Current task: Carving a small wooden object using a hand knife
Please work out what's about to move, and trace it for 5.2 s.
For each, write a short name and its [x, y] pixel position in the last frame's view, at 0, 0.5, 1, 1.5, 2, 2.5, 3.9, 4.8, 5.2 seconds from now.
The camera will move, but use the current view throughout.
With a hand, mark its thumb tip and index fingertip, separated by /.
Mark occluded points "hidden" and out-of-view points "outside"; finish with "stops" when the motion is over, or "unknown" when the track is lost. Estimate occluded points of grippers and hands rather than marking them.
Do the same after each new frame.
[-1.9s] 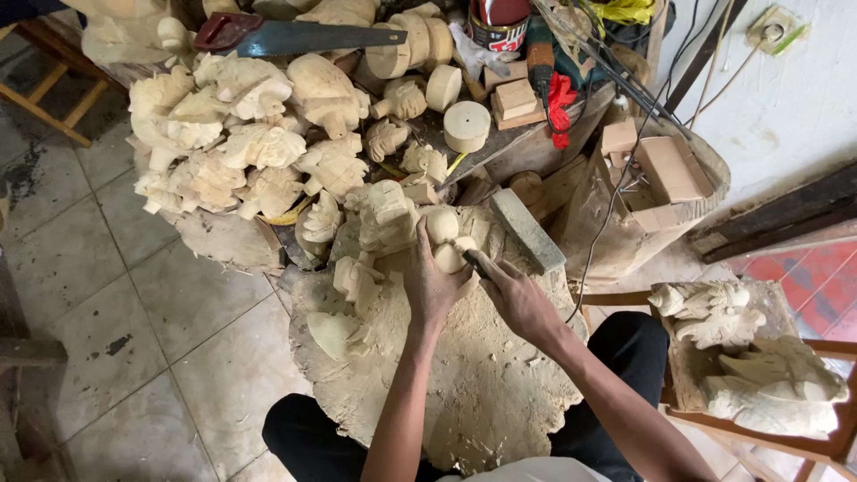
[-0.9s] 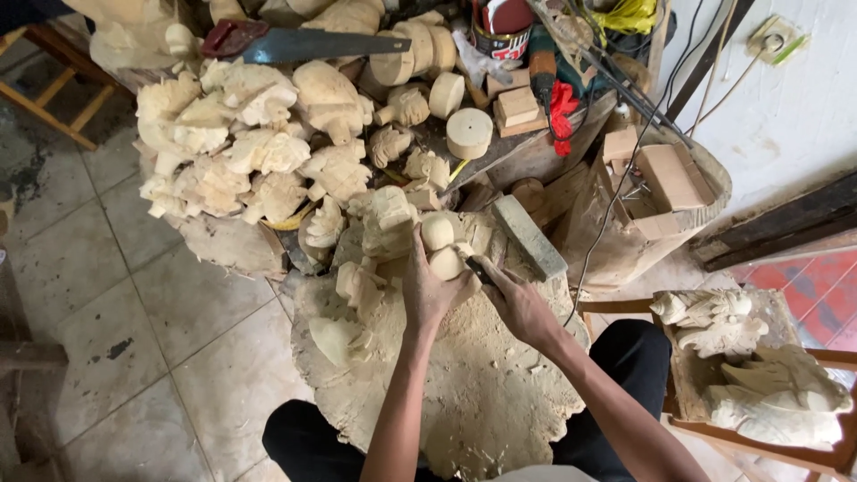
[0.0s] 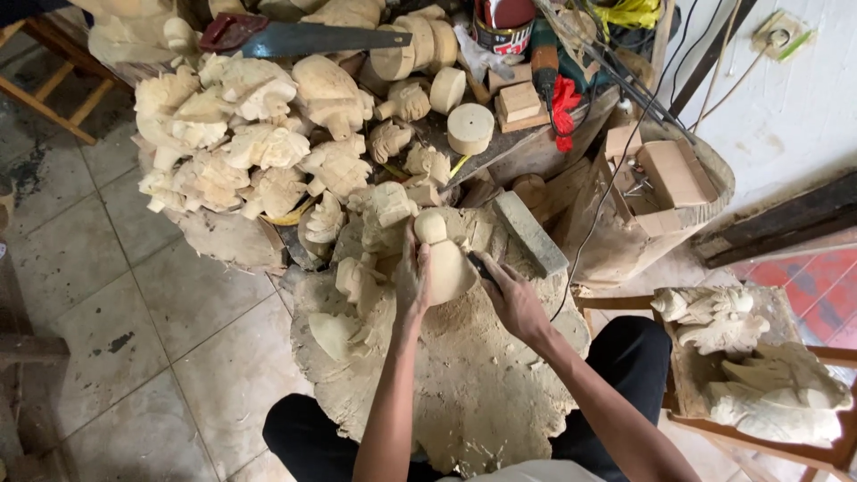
left hand: [424, 248]/[411, 219] [429, 242]/[423, 217] [443, 256]/[444, 239] [424, 245]/[421, 224] [427, 251]/[429, 232] [425, 249]/[424, 224] [474, 294]/[426, 229] [457, 316]/[430, 247] [462, 298]/[429, 240]
right hand: [480, 284]/[478, 257] [490, 281]/[476, 257] [487, 284]/[476, 258] [480, 282]/[471, 267] [486, 287]/[477, 260] [494, 284]/[485, 258] [497, 280]/[490, 268] [482, 276]/[475, 261] [479, 272]/[471, 266]

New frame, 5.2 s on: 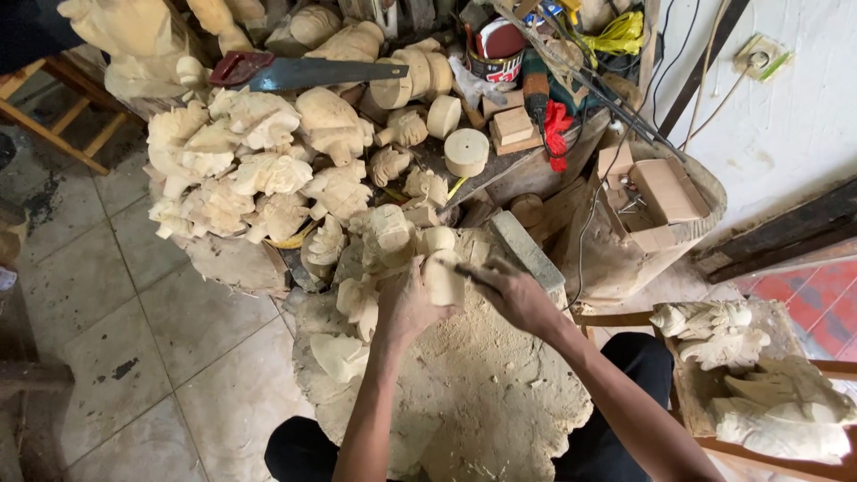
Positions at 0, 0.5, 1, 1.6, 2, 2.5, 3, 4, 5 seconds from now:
left hand: [459, 315]/[426, 258] [464, 306]/[421, 253] [454, 306]/[425, 261] [463, 307]/[427, 258] [465, 302]/[425, 256] [464, 307]/[429, 258] [475, 301]/[420, 254] [469, 297]/[421, 256] [470, 306]/[426, 261]
right hand: [475, 289]/[467, 283] [473, 289]/[459, 273] [471, 292]/[460, 281] [478, 277]/[462, 259] [480, 277]/[470, 261] [483, 280]/[473, 265] [476, 285]/[463, 275] [483, 299]/[479, 295] [466, 297]/[460, 295]

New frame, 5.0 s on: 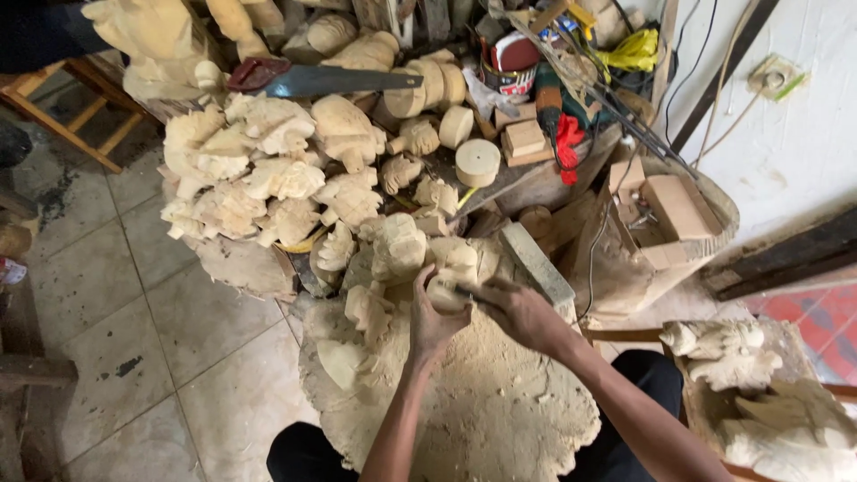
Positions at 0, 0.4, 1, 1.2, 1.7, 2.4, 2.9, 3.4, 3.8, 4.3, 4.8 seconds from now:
dark-handled carving knife: [466, 292] [472, 285] [471, 285] [475, 288] [477, 293] [488, 291] [473, 298] [465, 291] [458, 294] [460, 295] [468, 305]
left hand: [479, 316]/[437, 269] [469, 318]/[428, 274] [465, 323]/[430, 288] [469, 322]/[431, 288] [461, 320]/[418, 290] [466, 322]/[425, 288] [462, 319]/[420, 287] [461, 316]/[424, 285] [463, 318]/[423, 286] [463, 316]/[422, 284] [454, 316]/[413, 290]
right hand: [477, 308]/[471, 306] [483, 306]/[479, 298] [483, 303]/[478, 294] [485, 308]/[481, 299] [490, 311]/[485, 303] [498, 308]/[491, 293] [486, 320]/[479, 303] [477, 308]/[469, 300] [471, 315]/[465, 307] [473, 313]/[468, 306] [483, 324]/[475, 312]

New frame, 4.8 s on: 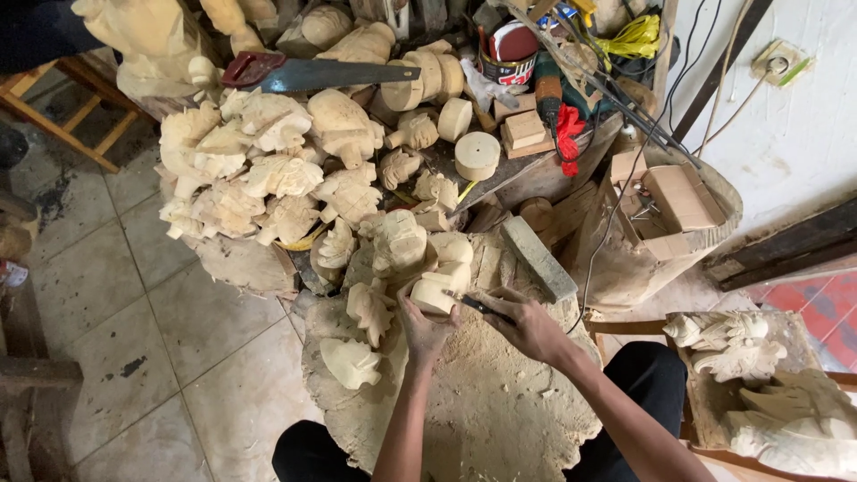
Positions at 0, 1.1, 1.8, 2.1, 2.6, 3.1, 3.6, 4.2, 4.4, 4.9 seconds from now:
dark-handled carving knife: [471, 303] [480, 281] [474, 295] [469, 300] [469, 305] [472, 292] [473, 287] [471, 288] [472, 284] [466, 283]
left hand: [457, 313]/[415, 288] [457, 310]/[416, 286] [445, 305]/[417, 285] [442, 302]/[421, 281] [439, 277]/[409, 273] [422, 285]/[397, 279] [423, 288]/[400, 282] [434, 284]/[421, 272] [415, 282]/[408, 262] [466, 303]/[414, 271]
right hand: [487, 321]/[478, 309] [489, 296]/[485, 292] [481, 315]/[474, 295] [481, 318]/[472, 299] [481, 321]/[471, 301] [487, 312]/[477, 295] [486, 308]/[472, 292] [484, 309]/[475, 293] [483, 305]/[472, 290] [477, 301]/[470, 293]

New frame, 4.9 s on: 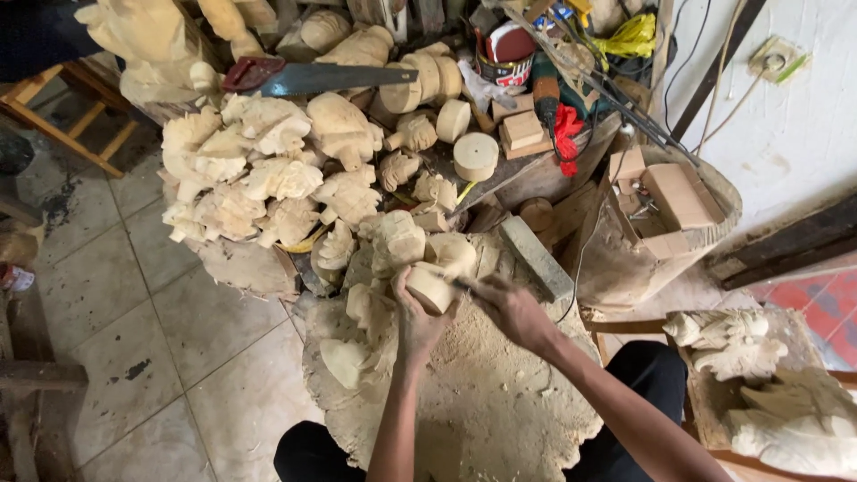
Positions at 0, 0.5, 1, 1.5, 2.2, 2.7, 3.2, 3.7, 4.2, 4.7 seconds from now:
pale rough-cut wooden figure: [441, 273] [446, 273] [444, 274] [443, 277] [451, 273] [445, 269] [451, 263] [447, 264] [450, 263] [454, 263]
dark-handled carving knife: [462, 284] [459, 300] [460, 291] [453, 287] [460, 286] [476, 267] [480, 263] [474, 256] [476, 256] [469, 263]
left hand: [462, 304]/[410, 272] [461, 307]/[418, 271] [463, 306]/[415, 269] [466, 313]/[416, 272] [470, 310]/[424, 261] [455, 306]/[422, 251] [470, 291]/[444, 242] [461, 297]/[430, 257] stops
right hand: [473, 301]/[466, 293] [472, 319]/[465, 310] [473, 312]/[466, 304] [468, 309]/[465, 303] [475, 302]/[465, 294] [492, 289]/[482, 272] [491, 284]/[485, 272] [488, 277]/[480, 259] [482, 276]/[476, 258] [480, 278]/[465, 259]

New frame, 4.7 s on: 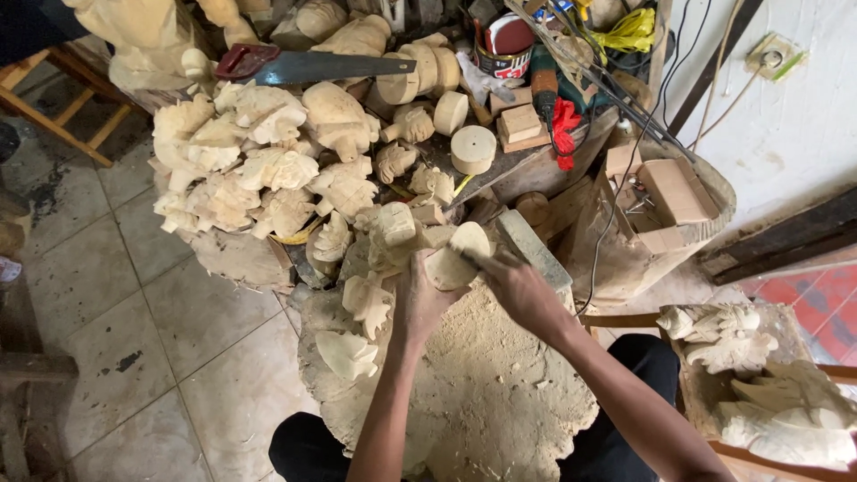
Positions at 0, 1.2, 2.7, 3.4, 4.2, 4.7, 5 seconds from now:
dark-handled carving knife: [471, 258] [454, 281] [478, 286] [486, 272] [489, 268] [494, 255] [490, 260]
left hand: [468, 293]/[433, 254] [473, 281]/[439, 255] [458, 285]/[427, 243] stops
right hand: [483, 274]/[467, 255] [469, 297]/[463, 290] [487, 303]/[476, 286] [499, 294]/[492, 278] [501, 285]/[481, 266] [507, 273]/[494, 258] [503, 277]/[488, 261]

